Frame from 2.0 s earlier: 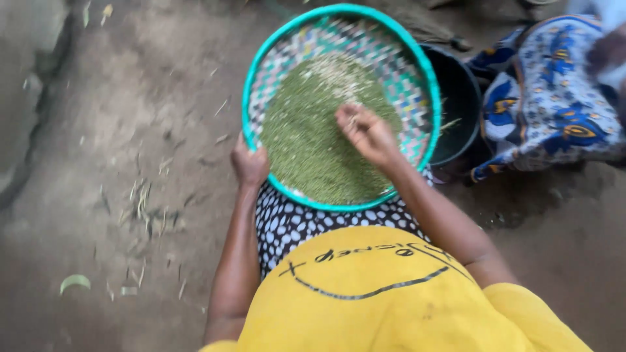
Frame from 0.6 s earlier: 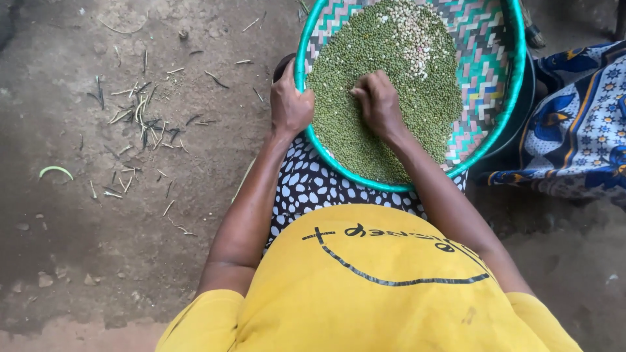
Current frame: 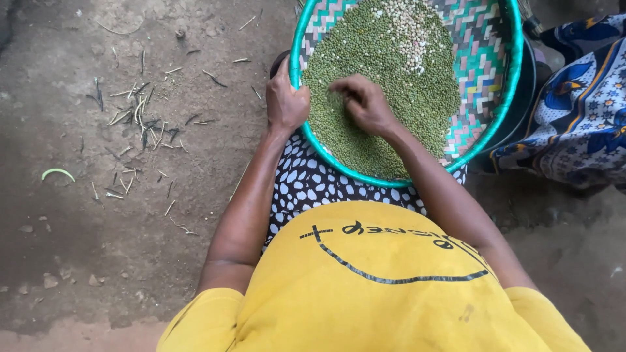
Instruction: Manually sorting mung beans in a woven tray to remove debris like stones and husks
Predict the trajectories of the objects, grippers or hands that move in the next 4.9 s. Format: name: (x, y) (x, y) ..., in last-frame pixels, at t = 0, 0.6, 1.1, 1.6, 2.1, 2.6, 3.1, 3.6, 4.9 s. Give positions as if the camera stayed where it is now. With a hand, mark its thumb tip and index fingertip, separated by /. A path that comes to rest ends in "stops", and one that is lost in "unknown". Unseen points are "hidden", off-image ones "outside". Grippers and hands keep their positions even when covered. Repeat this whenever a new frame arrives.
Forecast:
right hand: (353, 103)/(332, 92) (363, 91)/(357, 91) (347, 93)/(349, 92) (380, 77)/(376, 69) (345, 102)/(342, 104) (344, 107)/(339, 106) (357, 101)/(349, 97) (346, 106)/(344, 107) (401, 55)/(391, 45)

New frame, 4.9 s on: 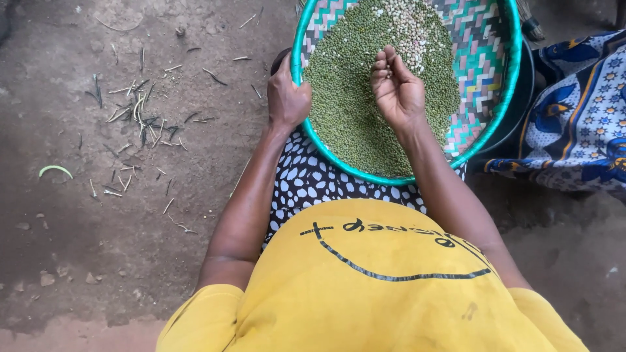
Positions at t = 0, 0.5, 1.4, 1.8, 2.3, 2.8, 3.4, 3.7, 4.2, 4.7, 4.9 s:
right hand: (402, 55)/(393, 44) (366, 64)/(363, 58) (345, 56)/(340, 52) (342, 56)/(338, 56) (367, 52)/(363, 53) (339, 54)/(335, 51) (345, 58)/(342, 56) (353, 57)/(351, 57) (350, 64)/(351, 68) (376, 54)/(379, 64) (384, 53)/(375, 66)

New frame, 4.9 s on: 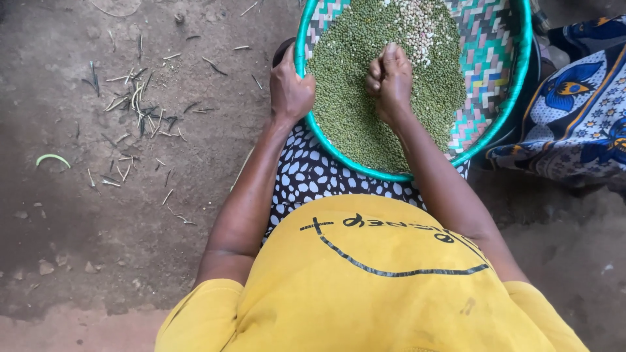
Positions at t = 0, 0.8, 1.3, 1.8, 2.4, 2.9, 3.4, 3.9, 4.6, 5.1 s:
right hand: (390, 44)/(380, 58) (354, 56)/(352, 58) (352, 62)/(347, 67) (353, 60)/(350, 57) (384, 59)/(381, 54) (402, 114)/(393, 105) (384, 57)/(380, 62) (400, 51)/(396, 54) (383, 51)/(383, 52) (362, 68)/(360, 63)

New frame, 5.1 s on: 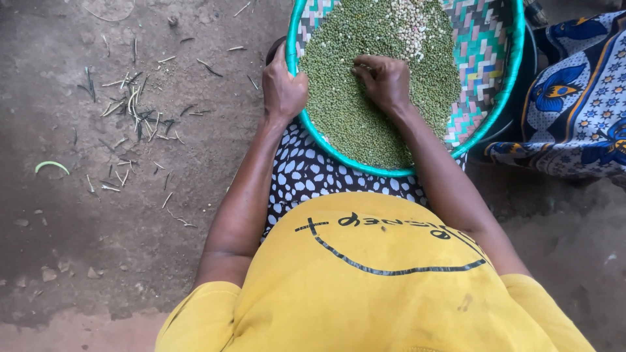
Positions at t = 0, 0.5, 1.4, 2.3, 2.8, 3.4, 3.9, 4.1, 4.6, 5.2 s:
right hand: (357, 63)/(354, 58) (369, 62)/(364, 56) (396, 54)/(394, 53) (366, 63)/(365, 59) (389, 47)/(387, 53) (374, 55)/(372, 57) (378, 62)/(374, 61) (373, 63)/(370, 62) (408, 54)/(402, 51) (384, 54)/(381, 55)

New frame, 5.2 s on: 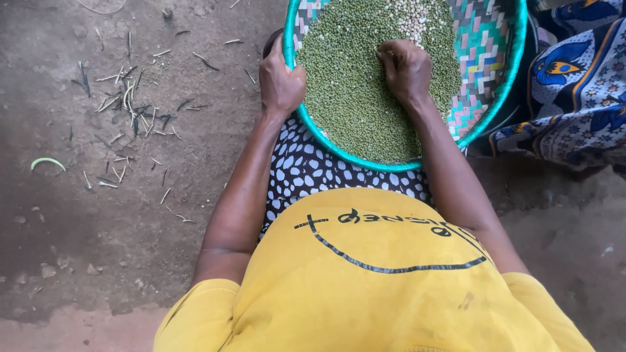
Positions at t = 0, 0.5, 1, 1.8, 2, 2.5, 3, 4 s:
right hand: (382, 47)/(380, 49) (405, 56)/(405, 52) (404, 56)/(404, 57) (402, 74)/(403, 71) (401, 73)/(402, 68) (396, 72)/(399, 66) (426, 46)/(424, 54) (376, 72)/(373, 76)

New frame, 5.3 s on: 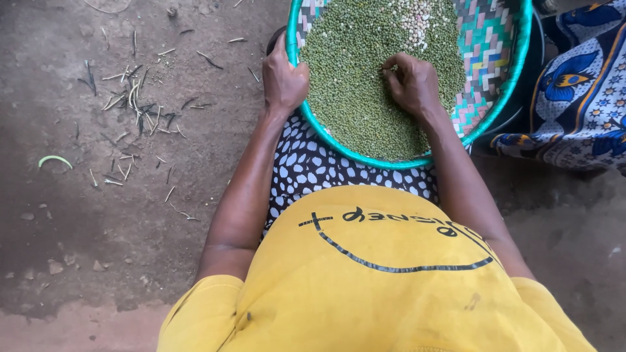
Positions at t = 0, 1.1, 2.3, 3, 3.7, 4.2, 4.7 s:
right hand: (387, 69)/(385, 71) (373, 73)/(375, 77) (354, 56)/(351, 57) (376, 41)/(371, 41) (350, 24)/(346, 23) (345, 34)/(339, 28) (337, 40)/(337, 40)

